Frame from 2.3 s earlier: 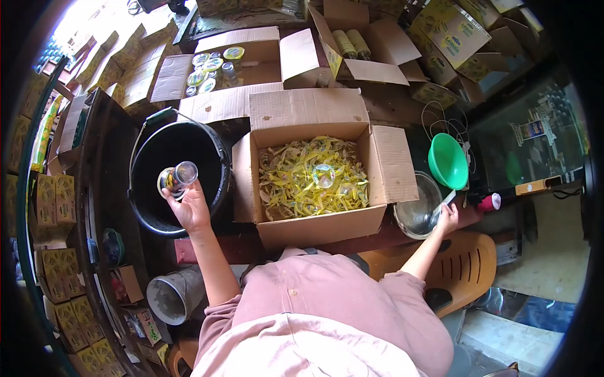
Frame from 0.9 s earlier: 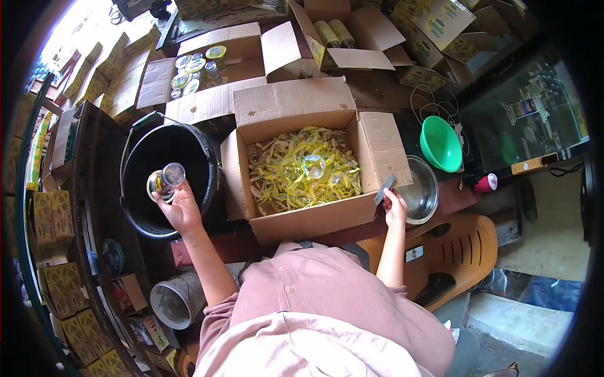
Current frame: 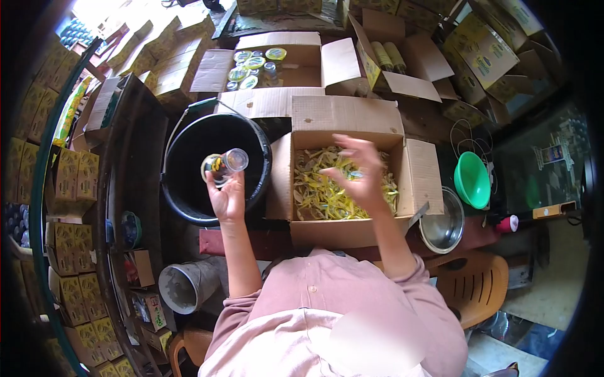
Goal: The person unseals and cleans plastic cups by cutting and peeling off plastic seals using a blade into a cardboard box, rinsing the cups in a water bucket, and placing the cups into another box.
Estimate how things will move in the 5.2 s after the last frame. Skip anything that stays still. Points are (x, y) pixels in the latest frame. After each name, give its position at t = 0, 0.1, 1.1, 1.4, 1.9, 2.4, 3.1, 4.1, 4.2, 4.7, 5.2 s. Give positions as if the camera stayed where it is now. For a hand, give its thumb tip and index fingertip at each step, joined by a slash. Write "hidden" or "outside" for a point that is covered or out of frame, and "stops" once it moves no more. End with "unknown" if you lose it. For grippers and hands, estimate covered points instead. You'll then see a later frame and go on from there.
clear unsealed plastic cup stack: (225, 165) (227, 167) (365, 78) (358, 88) (356, 96) (357, 97) (350, 91) hidden hidden hidden hidden
flat metal blade: (418, 215) (418, 215) (418, 215) (418, 215) (418, 215) (418, 215) (418, 215) (418, 215) (418, 215) (423, 211) (362, 167)
plastic cup with yellow lemon seal: (270, 72) (270, 72) (270, 72) (270, 72) (270, 72) (270, 72) (269, 71) (232, 201) (234, 208) (195, 183) (199, 182)
left hand: (206, 173)/(218, 158) (207, 174)/(221, 157) (197, 185)/(187, 178) (198, 185)/(189, 180) (196, 186)/(189, 182) (197, 187)/(190, 183) (203, 185)/(181, 178) (194, 192)/(224, 171) (199, 197)/(218, 181) (206, 179)/(185, 170) (219, 188)/(188, 169)
right hand: (331, 175)/(344, 141) (247, 194)/(235, 147) (372, 77)/(382, 75) (358, 92)/(365, 83) (351, 105)/(357, 95) (360, 103)/(361, 92) (266, 76)/(269, 63) (273, 231)/(264, 231) (301, 223)/(292, 219) (416, 211)/(427, 220) (361, 181)/(371, 170)

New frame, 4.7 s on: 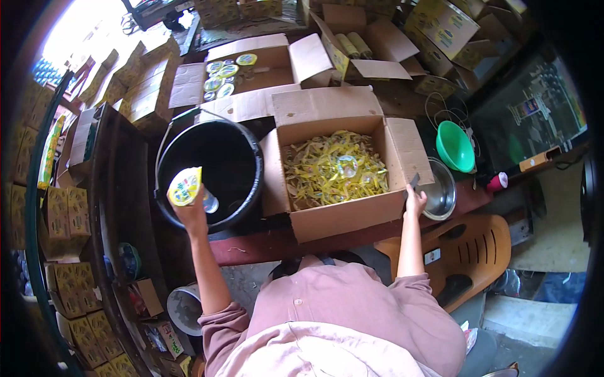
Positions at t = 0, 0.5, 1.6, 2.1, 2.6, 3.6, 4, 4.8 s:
flat metal blade: (414, 183) (347, 146) (160, 189) (160, 191) (168, 192) (180, 191) (182, 194) (195, 181)
plastic cup with yellow lemon seal: (191, 191) (196, 188) (193, 190) (194, 189) (192, 190) (207, 193) (206, 194) (211, 190)
left hand: (201, 186)/(179, 181) (217, 191)/(183, 177) (211, 189)/(172, 187) (211, 189)/(171, 185) (212, 190)/(169, 184) (223, 201)/(181, 173) stops
right hand: (408, 183)/(420, 191) (353, 159)/(360, 148) (206, 193)/(188, 184) (205, 195)/(186, 186) (219, 200)/(204, 190) (224, 186)/(204, 193) (222, 188)/(206, 197) (237, 164)/(223, 175)

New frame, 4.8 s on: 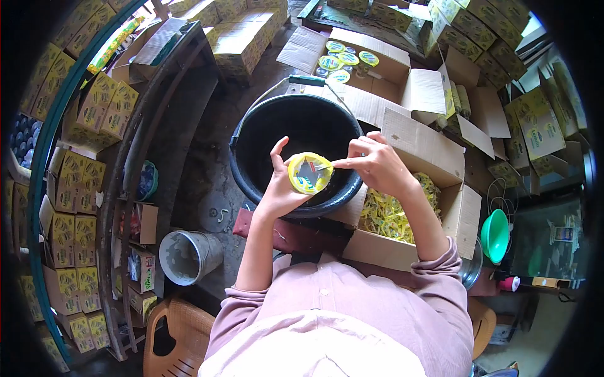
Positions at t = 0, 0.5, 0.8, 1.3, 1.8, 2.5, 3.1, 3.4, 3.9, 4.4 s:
flat metal blade: (324, 166) (359, 170) (369, 185) (379, 190) (381, 191) (384, 191) (384, 198) (387, 210) (407, 221) (408, 227)
plastic cup with yellow lemon seal: (309, 174) (273, 160) (267, 156) (273, 158) (270, 148) (271, 127) (265, 119) (274, 157) (280, 187) (276, 181)
left hand: (319, 189)/(288, 137) (297, 164)/(304, 121) (291, 168)/(308, 131) (299, 168)/(303, 148) (289, 166)/(292, 150) (281, 147)/(288, 127) (278, 143)/(282, 117) (286, 173)/(286, 150) (290, 203)/(285, 184) (285, 195)/(278, 174)
right hand: (355, 166)/(337, 169) (383, 183)/(372, 174) (381, 199)/(377, 188) (388, 203)/(388, 191) (388, 204)/(391, 191) (391, 205)/(395, 192) (391, 213)/(395, 201) (394, 224)/(398, 212) (412, 234)/(417, 223) (412, 240)/(419, 230)

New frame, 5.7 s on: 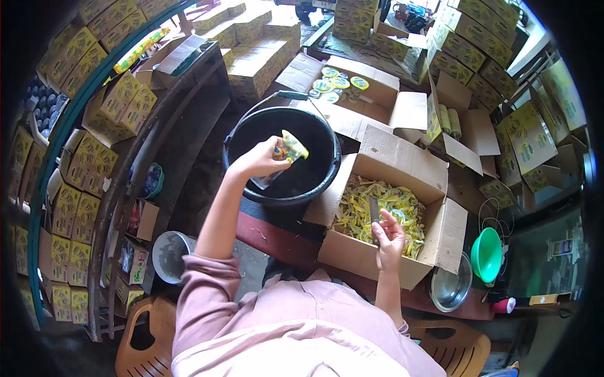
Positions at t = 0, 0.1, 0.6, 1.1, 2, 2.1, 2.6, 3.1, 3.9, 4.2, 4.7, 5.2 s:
flat metal blade: (374, 210) (368, 210) (344, 193) (346, 190) (360, 191) (362, 197) (374, 191) (380, 182) (385, 195) (384, 197) (392, 185) (394, 187)
plastic cup with yellow lemon seal: (282, 156) (285, 157) (319, 191) (333, 199) (345, 199) (349, 202) (354, 219) (363, 191) (365, 215) (364, 222) (371, 194) (368, 200)
left hand: (287, 165)/(280, 147) (291, 163)/(286, 144) (327, 205)/(314, 174) (341, 213)/(329, 176) (349, 225)/(353, 197) (351, 228)/(358, 201) (342, 247)/(362, 238) (356, 213)/(358, 176) (363, 241)/(377, 217) (356, 249)/(373, 239) (363, 218)/(370, 181) (369, 222)/(375, 195)
right hand: (373, 225)/(381, 211) (366, 224)/(375, 209) (363, 199)/(362, 194) (368, 197)/(365, 191) (368, 194)/(370, 177) (371, 195)/(373, 177) (368, 204)/(371, 193) (384, 193)/(384, 183) (385, 204)/(386, 197) (383, 209)/(384, 200) (390, 196)/(390, 185) (390, 199)/(390, 190)

